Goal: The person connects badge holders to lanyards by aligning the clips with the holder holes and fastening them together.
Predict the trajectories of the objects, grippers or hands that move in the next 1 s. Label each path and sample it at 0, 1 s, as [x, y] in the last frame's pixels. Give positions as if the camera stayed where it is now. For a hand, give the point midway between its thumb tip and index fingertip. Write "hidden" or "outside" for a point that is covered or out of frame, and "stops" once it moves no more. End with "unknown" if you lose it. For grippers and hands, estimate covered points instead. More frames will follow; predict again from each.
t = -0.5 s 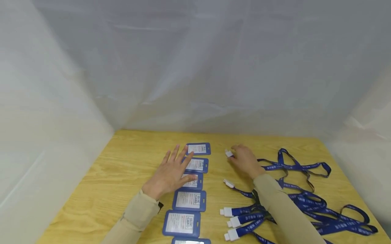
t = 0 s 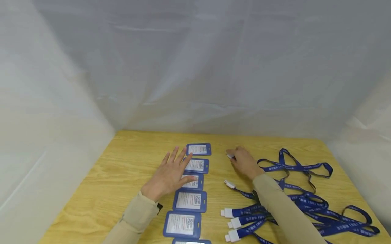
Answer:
right hand: [223, 154] [230, 150]

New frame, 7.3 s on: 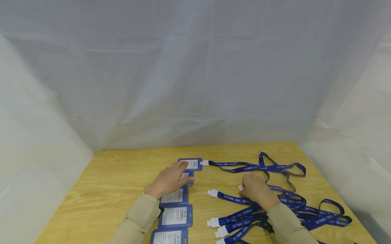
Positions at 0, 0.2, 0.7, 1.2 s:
blue lanyard with white clip: [274, 186] [274, 186] [271, 180] [268, 177]
left hand: [187, 169] [185, 171] [182, 171] [183, 179]
right hand: [235, 189] [235, 189] [231, 177] [224, 168]

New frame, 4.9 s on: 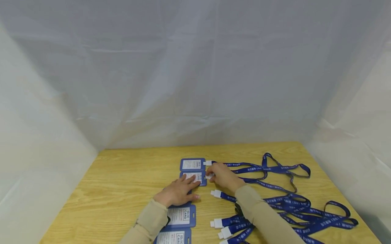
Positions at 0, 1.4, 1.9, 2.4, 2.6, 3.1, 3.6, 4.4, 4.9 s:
blue badge holder: hidden hidden hidden [182, 198] [182, 198] [182, 198] [177, 197] [186, 196] [191, 196]
left hand: [196, 187] [198, 187] [197, 185] [192, 185] [192, 187] [188, 194] [181, 204] unknown
right hand: [202, 176] [201, 177] [205, 172] [209, 194] [210, 195] [211, 188] [209, 190] [205, 192] [203, 191]

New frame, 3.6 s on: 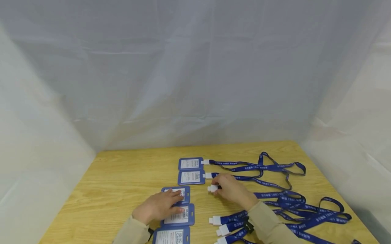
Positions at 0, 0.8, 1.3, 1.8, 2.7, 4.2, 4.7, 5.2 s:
blue badge holder: [176, 195] [184, 194] [189, 193] [190, 193] stops
blue lanyard with white clip: [244, 214] [244, 214] [244, 214] [244, 214] [244, 214] [244, 214] [265, 206] [266, 206]
right hand: [207, 187] [203, 190] [201, 189] [201, 189] [203, 188] [212, 192] [211, 221] [211, 217]

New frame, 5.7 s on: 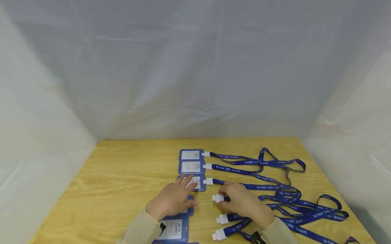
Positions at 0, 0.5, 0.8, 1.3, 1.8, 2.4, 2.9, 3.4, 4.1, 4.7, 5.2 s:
blue badge holder: [178, 207] [178, 207] [178, 206] [181, 206] [188, 204] [190, 202] [191, 202] [191, 202] [192, 201] [193, 198] [194, 196]
blue lanyard with white clip: [273, 207] [273, 207] [273, 207] [273, 207] [273, 207] [273, 207] [273, 207] [273, 207] [273, 207] [273, 207] [279, 215]
left hand: [193, 192] [181, 211] [181, 216] [184, 217] [191, 217] [194, 215] unknown
right hand: [212, 199] [211, 196] [209, 197] [206, 198] [204, 200] [204, 198] [207, 199] [207, 199] [204, 197] [213, 204] [216, 218]

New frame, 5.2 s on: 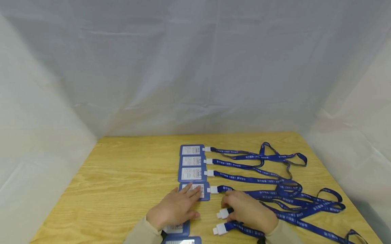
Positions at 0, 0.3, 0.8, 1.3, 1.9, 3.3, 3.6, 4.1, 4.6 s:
blue badge holder: [173, 226] [173, 226] [174, 226] [176, 222] [187, 213] [192, 212] stops
left hand: [197, 201] [193, 206] [185, 222] [183, 227] [194, 222] [198, 220] unknown
right hand: [217, 212] [216, 211] [215, 208] [214, 208] [212, 209] [210, 209] [210, 209] [209, 209] [213, 210]

